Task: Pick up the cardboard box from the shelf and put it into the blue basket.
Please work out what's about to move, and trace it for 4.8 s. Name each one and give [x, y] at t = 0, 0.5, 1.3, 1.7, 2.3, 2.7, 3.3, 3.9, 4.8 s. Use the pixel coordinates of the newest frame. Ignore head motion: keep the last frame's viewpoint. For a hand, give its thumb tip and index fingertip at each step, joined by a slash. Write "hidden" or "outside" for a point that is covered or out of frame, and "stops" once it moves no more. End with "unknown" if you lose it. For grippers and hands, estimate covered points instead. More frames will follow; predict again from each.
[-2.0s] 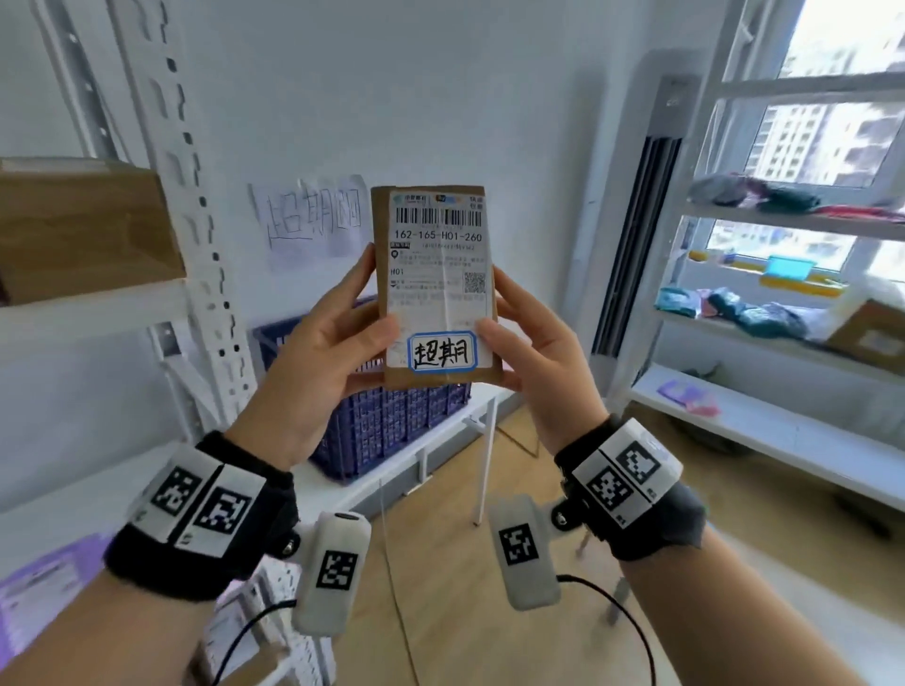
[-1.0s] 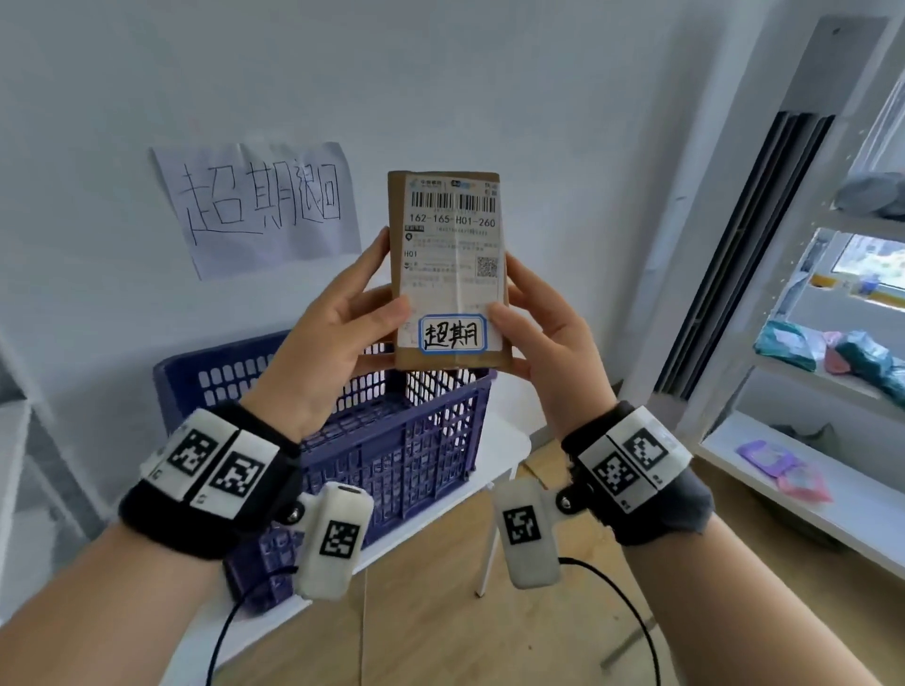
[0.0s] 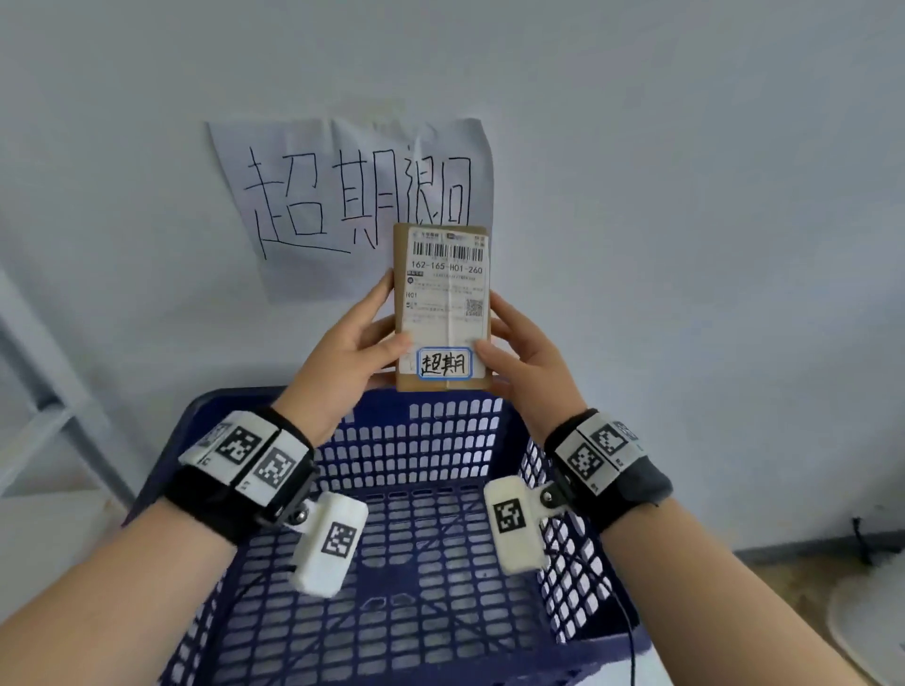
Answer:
small cardboard box with blue-outlined sticker: [443, 307] [449, 438] [474, 495] [478, 502] [482, 500] [485, 497] [480, 499] [487, 511] [487, 511]
left hand: [407, 334]/[394, 267] [427, 465]/[415, 405] [458, 517]/[446, 477] [466, 523]/[455, 487] [478, 522]/[467, 488] [483, 516]/[474, 488] [470, 489]/[470, 468] [414, 416]/[416, 370] outside
right hand: [475, 341]/[482, 290] [470, 467]/[476, 431] [501, 498]/[502, 491] [500, 501]/[503, 473] [501, 519]/[504, 478] [496, 520]/[504, 489] [482, 484]/[485, 462] [412, 393]/[417, 340] outside

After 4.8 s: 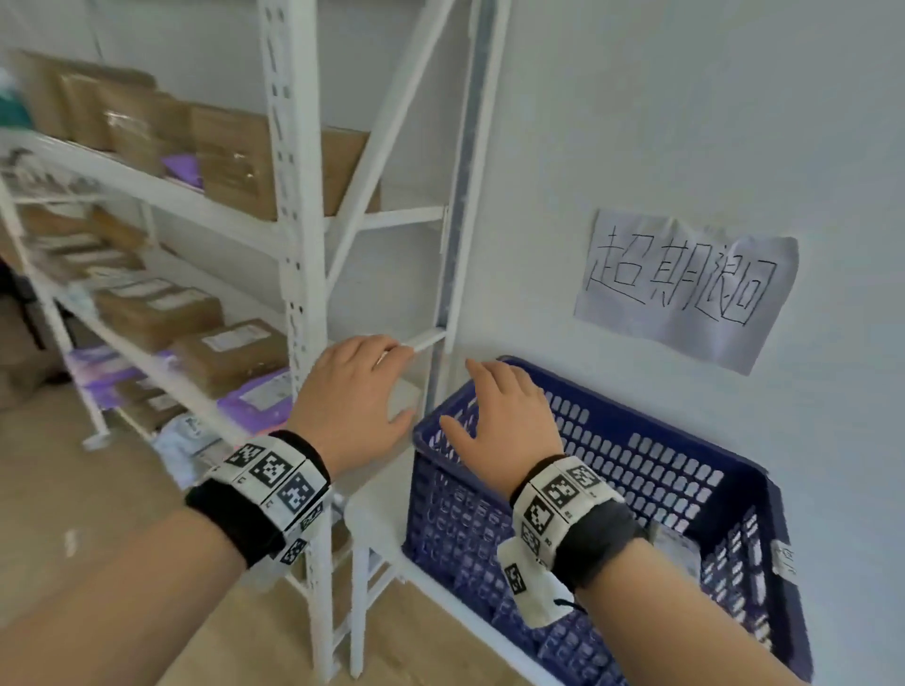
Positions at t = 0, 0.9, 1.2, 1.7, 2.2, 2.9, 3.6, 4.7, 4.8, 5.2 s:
medium cardboard box with blue-logo label: [96, 110] [96, 110] [96, 110] [96, 110] [96, 110] [96, 110] [96, 110] [75, 85] [68, 78] [43, 62]
left hand: [414, 412]/[405, 364] outside outside outside outside [35, 153]/[40, 118] [79, 112]/[69, 54] [57, 114]/[61, 73] [51, 113]/[55, 70] [36, 78]/[33, 48]
right hand: [441, 412]/[466, 356] outside outside outside outside [17, 143]/[66, 127] [72, 98]/[96, 57] [68, 108]/[82, 78] [65, 107]/[75, 76] [25, 80]/[42, 64]

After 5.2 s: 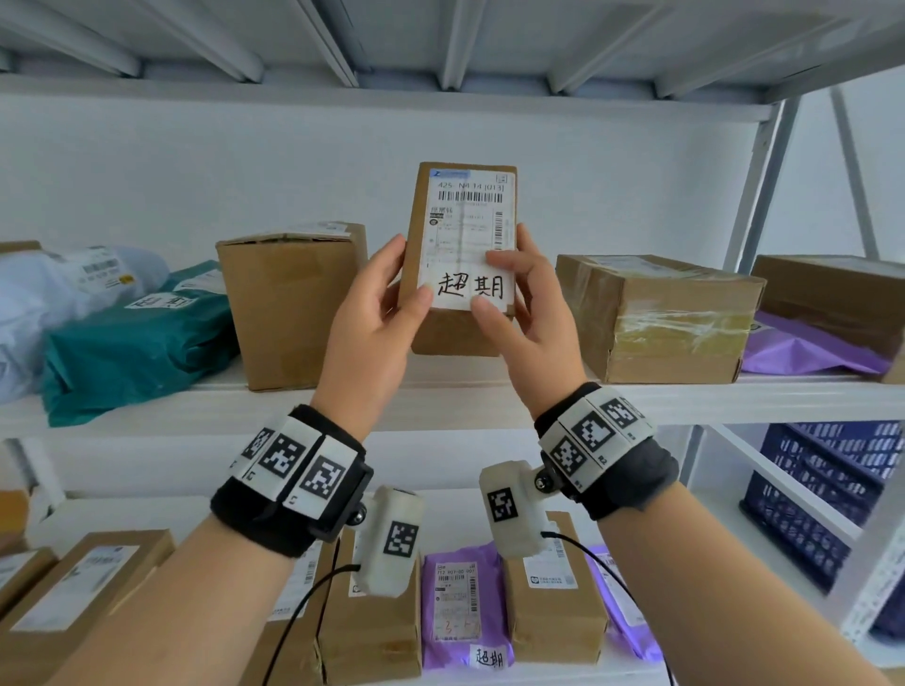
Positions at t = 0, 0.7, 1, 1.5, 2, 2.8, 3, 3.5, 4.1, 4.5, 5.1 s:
medium cardboard box with blue-logo label: [462, 255] [464, 236] [466, 240] [470, 252] [482, 249] [671, 251] outside outside outside outside outside
left hand: [429, 288]/[412, 231] [429, 314]/[401, 237] [416, 297]/[406, 240] [427, 307]/[415, 229] [427, 295]/[421, 225] [583, 310]/[588, 228] [810, 354]/[827, 256] outside outside outside outside
right hand: [470, 300]/[487, 261] [520, 280]/[523, 229] [522, 282]/[523, 234] [531, 280]/[524, 240] [534, 282]/[542, 226] [737, 321]/[772, 243] outside unknown

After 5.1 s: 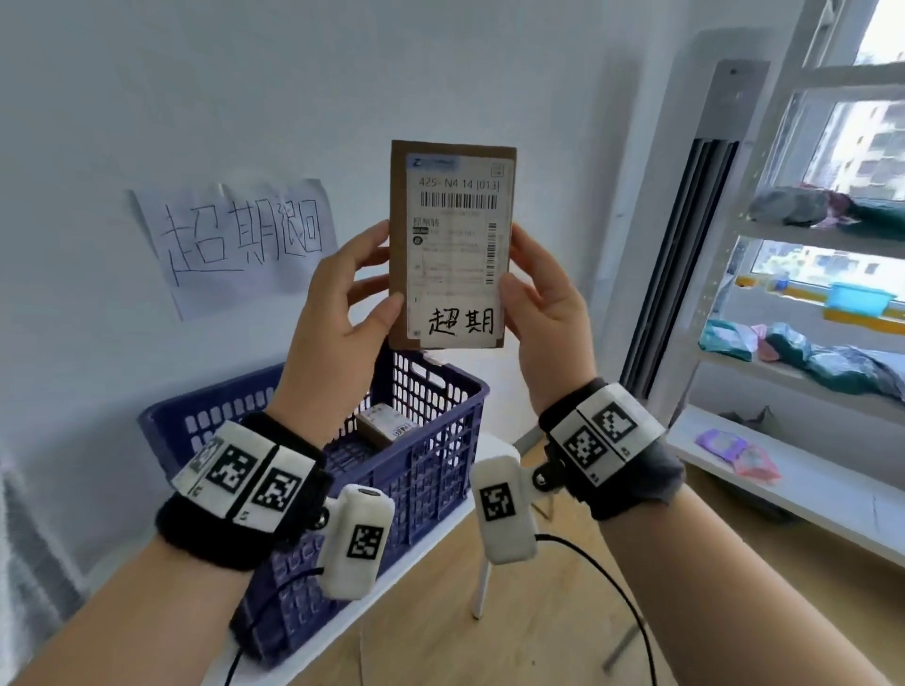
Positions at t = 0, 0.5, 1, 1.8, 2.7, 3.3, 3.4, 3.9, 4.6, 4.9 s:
medium cardboard box with blue-logo label: [451, 245] [432, 233] [374, 248] [374, 343] [384, 391] [383, 391] [382, 391] [380, 383] [396, 386] [396, 386]
left hand: [395, 293]/[389, 222] [388, 273]/[378, 223] [346, 278]/[338, 245] [370, 367]/[353, 345] [378, 406]/[360, 388] [384, 404]/[363, 392] [383, 405]/[364, 392] [380, 389]/[359, 375] [337, 354]/[318, 321] [346, 359]/[320, 323]
right hand: [506, 278]/[510, 222] [453, 257]/[445, 224] [395, 265]/[386, 244] [396, 341]/[385, 329] [401, 380]/[393, 376] [387, 399]/[385, 369] [388, 400]/[383, 371] [385, 382]/[374, 363] [350, 348]/[342, 321] [356, 346]/[344, 314]

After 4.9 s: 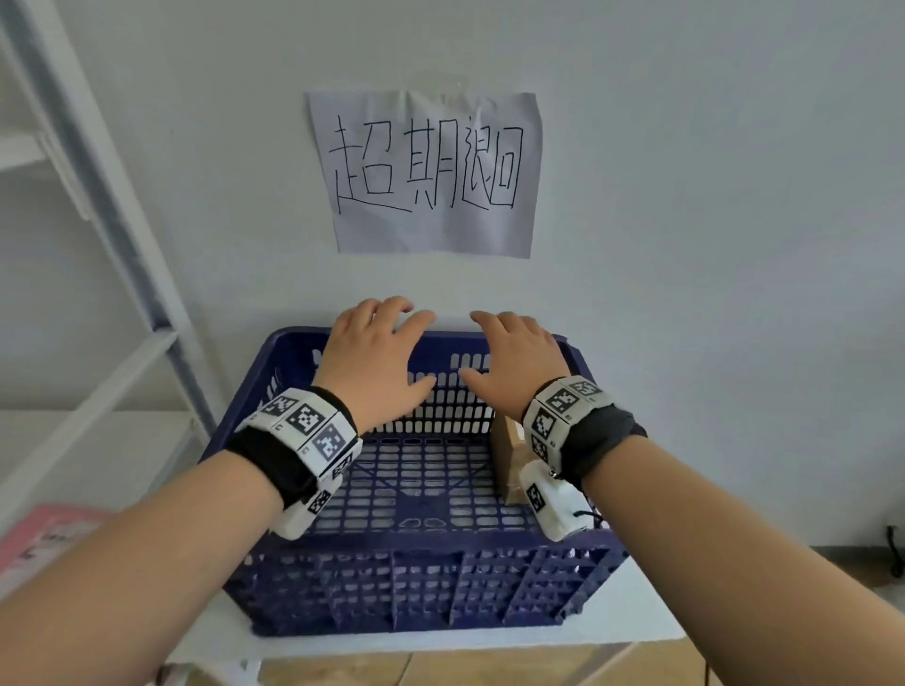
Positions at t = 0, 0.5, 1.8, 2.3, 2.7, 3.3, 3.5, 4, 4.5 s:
left hand: [435, 377]/[428, 312] [302, 573]/[261, 468] unknown
right hand: [461, 363]/[475, 309] [362, 520]/[372, 414] unknown

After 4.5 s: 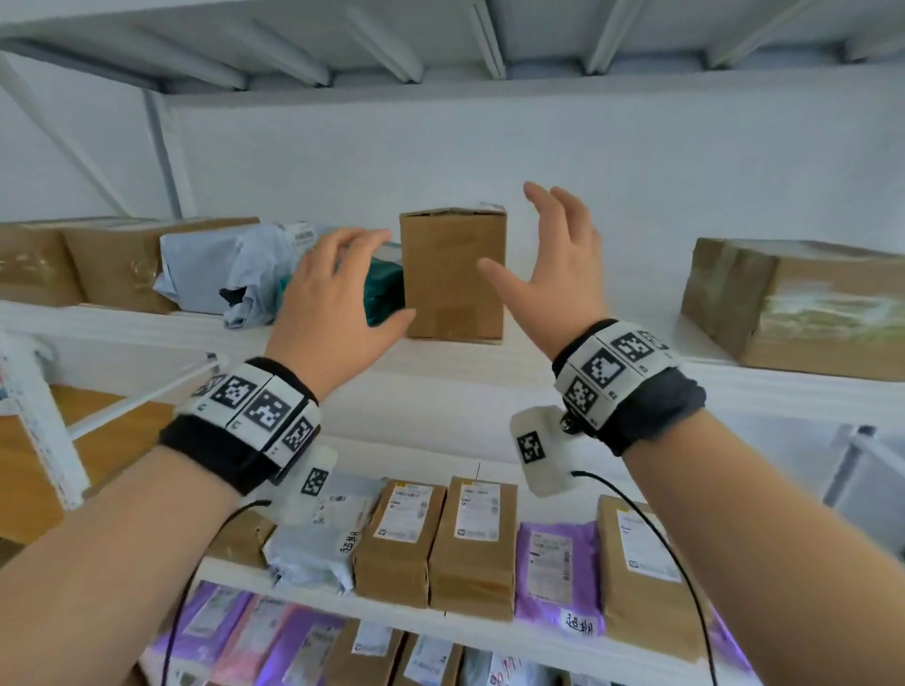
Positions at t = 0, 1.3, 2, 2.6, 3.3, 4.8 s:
large cardboard box with center seam: [454, 273] [466, 203] [474, 197] [474, 197] [469, 208] outside
left hand: [407, 313]/[382, 240] [404, 224]/[407, 226] [416, 269]/[406, 210] [412, 271]/[395, 196] [378, 269]/[381, 207] outside
right hand: [484, 260]/[528, 189] [502, 222]/[499, 225] [502, 264]/[521, 221] [520, 248]/[526, 199] [507, 278]/[514, 219] unknown

